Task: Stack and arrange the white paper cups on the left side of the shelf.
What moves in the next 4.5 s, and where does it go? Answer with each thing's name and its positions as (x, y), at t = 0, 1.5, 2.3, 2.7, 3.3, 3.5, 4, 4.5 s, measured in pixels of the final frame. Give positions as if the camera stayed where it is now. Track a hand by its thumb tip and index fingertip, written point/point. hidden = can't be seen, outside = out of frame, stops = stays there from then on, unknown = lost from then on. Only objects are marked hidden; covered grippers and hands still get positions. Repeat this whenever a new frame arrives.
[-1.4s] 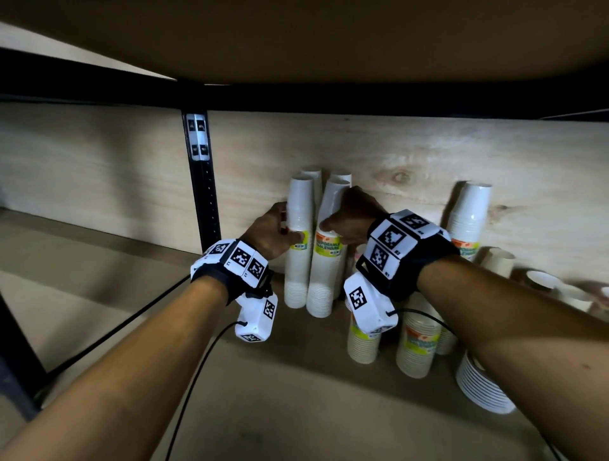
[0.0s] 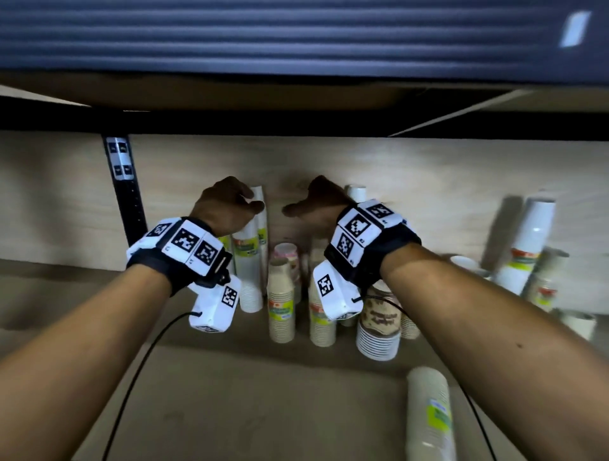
tall white cup stack: (355, 238) (358, 238) (352, 215) (347, 193) (281, 188) (249, 192) (128, 202) (108, 226)
tall white cup stack: (522, 255) (516, 261) (522, 238) (525, 220) (438, 194) (391, 199) (204, 206) (166, 225)
left hand: (261, 201)/(249, 194) (366, 220)/(333, 183) (363, 199)/(337, 186) (355, 176)/(336, 170) (267, 167)/(261, 168) (229, 175)/(227, 178) (129, 164)/(107, 172) (116, 196)/(81, 172)
right hand: (285, 206)/(312, 186) (509, 230)/(530, 223) (503, 218)/(515, 210) (498, 201)/(496, 179) (406, 196)/(397, 160) (377, 200)/(354, 162) (220, 207)/(196, 165) (172, 209)/(201, 212)

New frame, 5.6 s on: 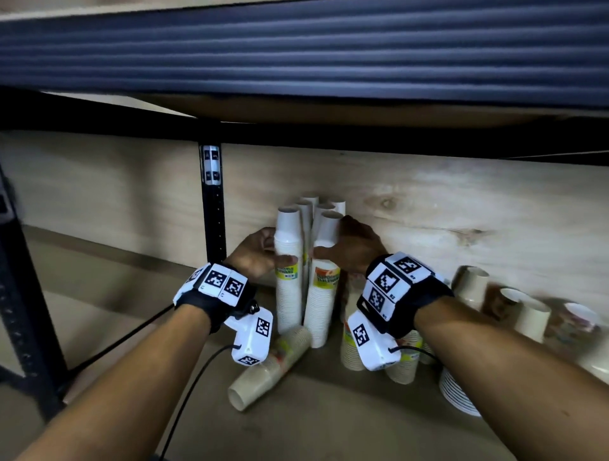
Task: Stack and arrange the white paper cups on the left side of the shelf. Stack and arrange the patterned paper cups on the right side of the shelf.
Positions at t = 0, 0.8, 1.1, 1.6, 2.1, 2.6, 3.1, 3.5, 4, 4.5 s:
tan paper cup stack: (270, 368) (270, 368) (270, 368) (270, 368) (270, 368) (270, 368) (273, 360) (298, 381) (432, 395) outside
left hand: (294, 261)/(286, 237) (297, 276)/(289, 247) (297, 275)/(290, 245) (291, 273)/(286, 245) (294, 275)/(286, 246) (289, 279)/(264, 245) (269, 359)/(252, 333) (283, 367)/(272, 342) (382, 368)/(364, 319) (375, 399)/(353, 376)
right hand: (309, 251)/(330, 225) (313, 264)/(337, 239) (308, 263)/(329, 247) (301, 264)/(325, 246) (301, 269)/(325, 248) (305, 271)/(333, 249) (325, 268)/(358, 231) (333, 359)/(335, 315) (388, 406)/(387, 346) outside/(552, 422)

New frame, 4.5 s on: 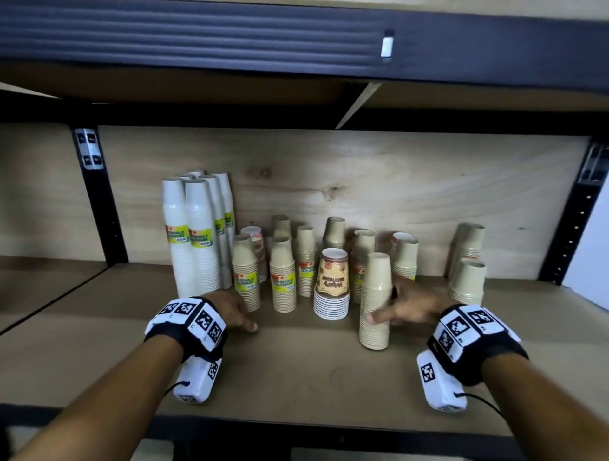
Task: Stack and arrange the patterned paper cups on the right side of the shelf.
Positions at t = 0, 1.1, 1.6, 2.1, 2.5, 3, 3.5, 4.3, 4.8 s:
tan paper cup stack: (376, 301) (388, 304) stops
tan paper cup stack: (246, 275) (246, 275) (244, 272) (246, 277) (270, 287) (311, 294) stops
tan paper cup stack: (283, 276) (283, 276) (280, 274) (282, 275) (297, 289) (342, 300) stops
left hand: (258, 323)/(245, 314) (243, 299)/(236, 298) (244, 234)/(230, 238) (246, 249)/(246, 237) (274, 257)/(275, 242) (317, 266)/(319, 248) (322, 252)/(316, 246) (267, 234)/(261, 232) (261, 232)/(255, 224)
right hand: (368, 326)/(367, 302) (341, 226)/(347, 217) (273, 242)/(279, 230) (276, 254)/(276, 240) (290, 260)/(289, 244) (340, 273)/(335, 256) (325, 266)/(329, 258) (312, 241)/(317, 244) (308, 242)/(319, 254)

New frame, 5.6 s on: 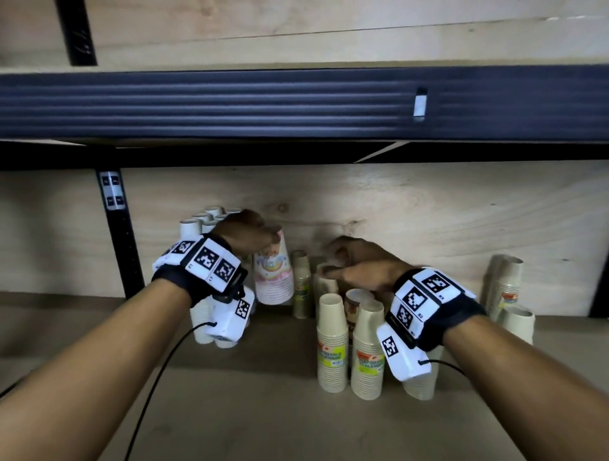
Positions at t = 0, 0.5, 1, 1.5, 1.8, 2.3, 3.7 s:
tan paper cup stack: (332, 344) (332, 344) (333, 346) (331, 345) (328, 345) (327, 345) (279, 328)
pink patterned cup stack: (273, 266) (321, 249) (472, 243) (574, 252) (588, 262) (577, 326) (560, 381)
left hand: (281, 233)/(276, 230) (315, 189)/(309, 206) (360, 310)/(350, 295) (344, 314)/(346, 298) (345, 315)/(345, 297) (343, 315)/(345, 296) (284, 310)/(288, 283)
right hand: (319, 275)/(325, 253) (299, 253)/(312, 237) (441, 229)/(472, 211) (531, 232)/(574, 219) (543, 246)/(594, 229) (532, 323)/(575, 292) (419, 264)/(411, 248)

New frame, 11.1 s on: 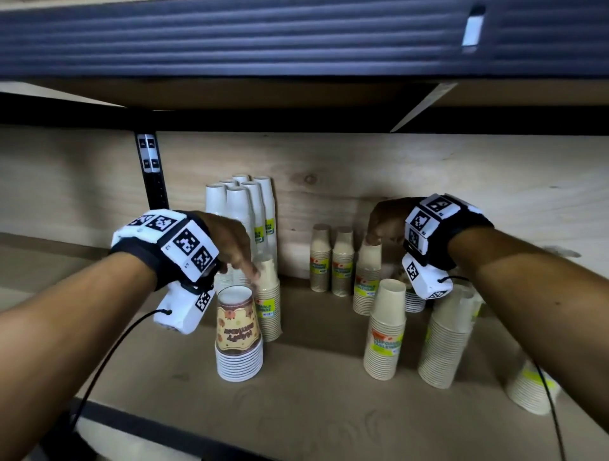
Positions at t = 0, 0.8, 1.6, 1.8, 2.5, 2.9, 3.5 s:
tan paper cup stack: (267, 299) (278, 292) (313, 274) stops
tan paper cup stack: (385, 330) (382, 329) (340, 272) (342, 278) stops
left hand: (256, 280)/(242, 271) (281, 259)/(283, 249) (315, 247)/(316, 236) (318, 245)/(321, 234) (313, 247)/(312, 240) (315, 248)/(316, 243) (315, 237)/(316, 231)
right hand: (371, 237)/(385, 241) (385, 292)/(379, 285) (336, 240)/(340, 232) (336, 245)/(339, 237) (337, 250)/(340, 235) (336, 252)/(339, 234) (334, 249)/(336, 238)

